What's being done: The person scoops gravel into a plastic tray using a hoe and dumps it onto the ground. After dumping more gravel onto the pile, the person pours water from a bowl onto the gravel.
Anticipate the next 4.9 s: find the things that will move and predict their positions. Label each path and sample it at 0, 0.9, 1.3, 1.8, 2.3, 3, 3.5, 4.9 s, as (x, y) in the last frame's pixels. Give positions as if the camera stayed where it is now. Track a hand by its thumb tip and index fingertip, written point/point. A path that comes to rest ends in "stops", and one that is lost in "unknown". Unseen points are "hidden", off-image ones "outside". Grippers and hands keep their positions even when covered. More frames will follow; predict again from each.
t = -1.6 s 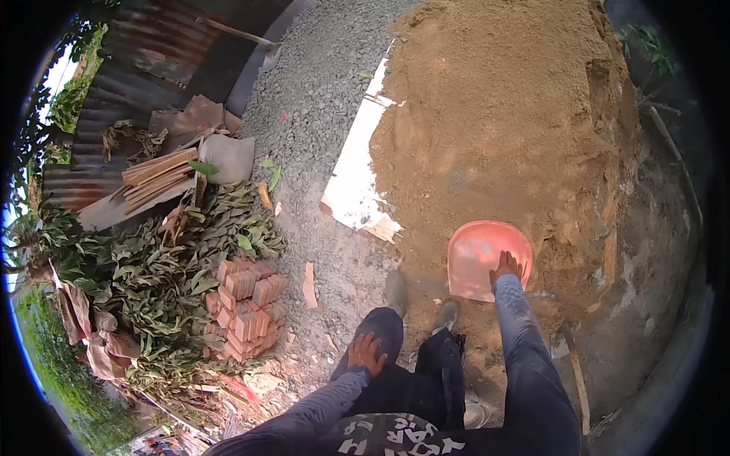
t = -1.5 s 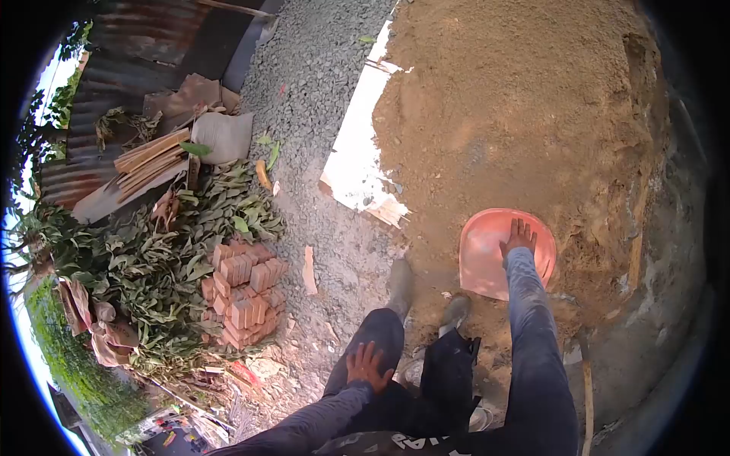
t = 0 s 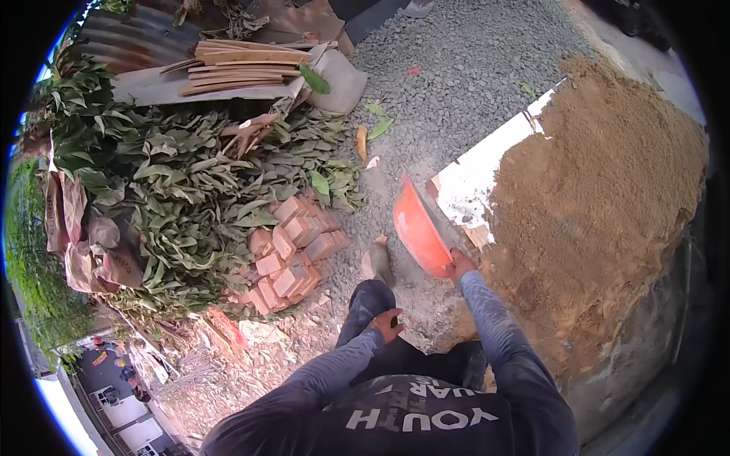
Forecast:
orange plastic scoop tray: (422, 229) (398, 149) stops
wooden-handled hoe: outside outside outside outside outside (412, 19) (524, 54) (506, 67)
left hand: (401, 326)/(396, 311) (302, 192)/(303, 192) outside outside outside (331, 31)/(334, 30) (498, 72)/(494, 73) (470, 92)/(466, 93)
right hand: (448, 267)/(454, 257) (435, 186)/(467, 183) (457, 63)/(485, 75) (456, 59)/(476, 77) (404, 42)/(424, 49) (408, 10)/(410, 18) (530, 49)/(532, 54) (511, 64)/(509, 67)

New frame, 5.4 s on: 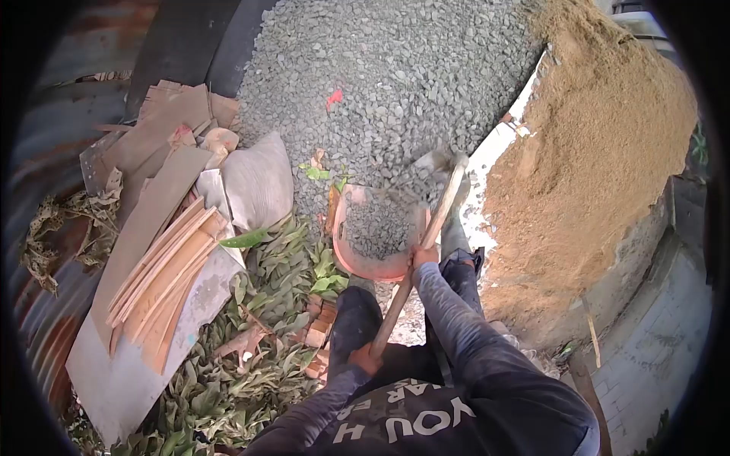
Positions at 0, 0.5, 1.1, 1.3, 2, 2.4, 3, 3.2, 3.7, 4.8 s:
wooden-handled hoe: (422, 251) (485, 66) (401, 234) (393, 259) (348, 128) (332, 164) (377, 213) (376, 253) (486, 115) (426, 219)
left hand: (384, 357)/(378, 346) (476, 163)/(464, 158) (390, 347)/(385, 342) (395, 371)/(386, 363) (349, 226)/(345, 225) (326, 285)/(319, 275) (379, 320)/(375, 315) (368, 365)/(359, 358) (471, 226)/(460, 217) (394, 341)/(387, 331)
right hand: (417, 245)/(420, 243) (477, 44)/(484, 49) (393, 230)/(408, 227) (385, 256)/(397, 251) (347, 106)/(364, 101) (321, 170)/(335, 165) (370, 205)/(385, 201) (372, 251)/(384, 245) (477, 97)/(486, 101) (413, 217)/(421, 214)

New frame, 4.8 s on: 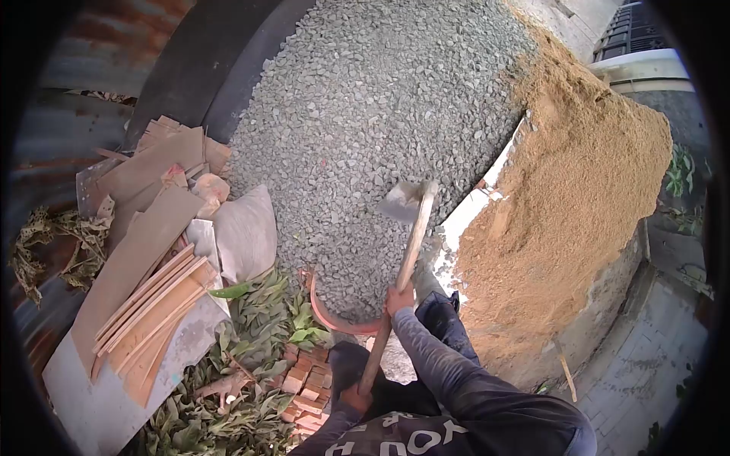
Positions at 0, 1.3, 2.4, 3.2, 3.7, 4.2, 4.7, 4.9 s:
wooden-handled hoe: (403, 285) (354, 334) (347, 293) (390, 202) (357, 323) (335, 384) (277, 256) (289, 241)
left hand: (372, 391)/(366, 381) (344, 414)/(337, 406) (348, 381)/(337, 375) (375, 302)/(365, 295) (350, 402)/(341, 396) (321, 450)/(312, 440) (262, 346)/(236, 338) (258, 325)/(246, 303)
right hand: (391, 283)/(398, 280) (351, 331)/(361, 326) (344, 292)/(353, 286) (381, 208)/(393, 205) (356, 318)/(366, 314) (335, 372)/(349, 370) (517, 328)/(519, 325) (515, 394)/(516, 394)

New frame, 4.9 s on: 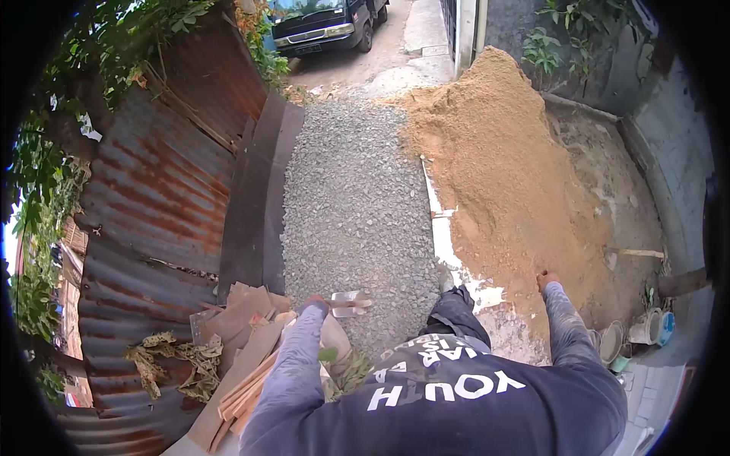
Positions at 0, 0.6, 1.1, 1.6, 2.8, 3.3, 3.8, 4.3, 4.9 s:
orange plastic scoop tray: (419, 340) (419, 340) (419, 340) (418, 335) (553, 312) (635, 296) (661, 261) (676, 229) (666, 219)
left hand: (327, 308)/(319, 305) (336, 312)/(331, 297) (383, 367)/(383, 368) (379, 342)/(383, 347) (517, 315)/(504, 313) (631, 256)/(614, 263) (660, 228)/(650, 232) (673, 201)/(664, 204) (662, 194)/(654, 198)
right hand: (538, 279)/(540, 280) (519, 407)/(522, 406) (460, 320)/(464, 319) (443, 311)/(447, 324) (590, 322)/(576, 333) (652, 324)/(639, 330) (674, 289)/(664, 294) (686, 249)/(678, 255) (678, 234)/(672, 240)

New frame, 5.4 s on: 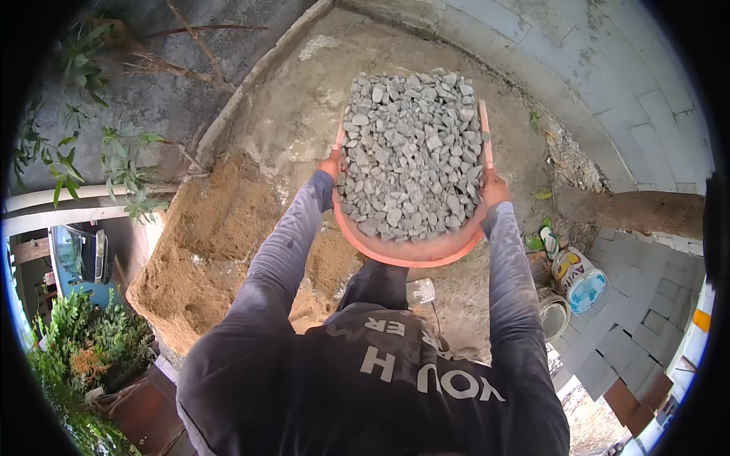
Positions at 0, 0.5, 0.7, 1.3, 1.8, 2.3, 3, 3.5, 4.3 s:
orange plastic scoop tray: (412, 169) (385, 210) (387, 170) (403, 167) (386, 112) (412, 191) (422, 262) (516, 349) (449, 443)
left hand: (336, 150)/(347, 164) (334, 181)/(336, 201) (336, 137)/(337, 159) (358, 132)/(357, 150) (326, 88)/(332, 100) (352, 172)/(360, 184) (367, 234)/(370, 238) (410, 324)/(403, 311) (365, 407)/(366, 403)
right hand: (484, 168)/(478, 186) (436, 185)/(434, 207) (446, 147)/(444, 169) (459, 145)/(458, 167) (447, 86)/(446, 105) (468, 166)/(467, 183) (479, 239)/(478, 247) (534, 368)/(529, 368) outside/(479, 450)

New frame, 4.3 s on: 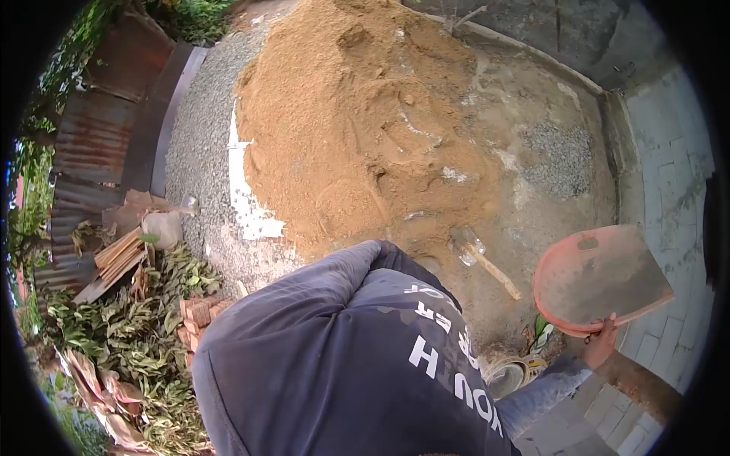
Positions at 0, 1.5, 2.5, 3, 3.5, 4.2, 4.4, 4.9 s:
orange plastic scoop tray: (601, 278) (403, 219) (279, 238) (252, 224) (239, 209) (180, 186) (178, 208) (192, 226)
wooden-handled hoe: (173, 209) (173, 209) (173, 209) (173, 209) (173, 209) (172, 203) (178, 212) (157, 239)
left hand: (392, 244)/(387, 245) (350, 370)/(354, 363) (250, 369)/(252, 366) (206, 334)/(210, 333) (178, 278)/(181, 278) (132, 203)/(132, 201) (136, 216)/(138, 215) (111, 245)/(112, 246)
right hand: (610, 317)/(602, 320) (400, 199)/(413, 204) (285, 224)/(296, 219) (250, 210)/(264, 206) (234, 192)/(245, 194) (173, 199)/(180, 198) (168, 221)/(176, 222) (190, 222)/(195, 222)

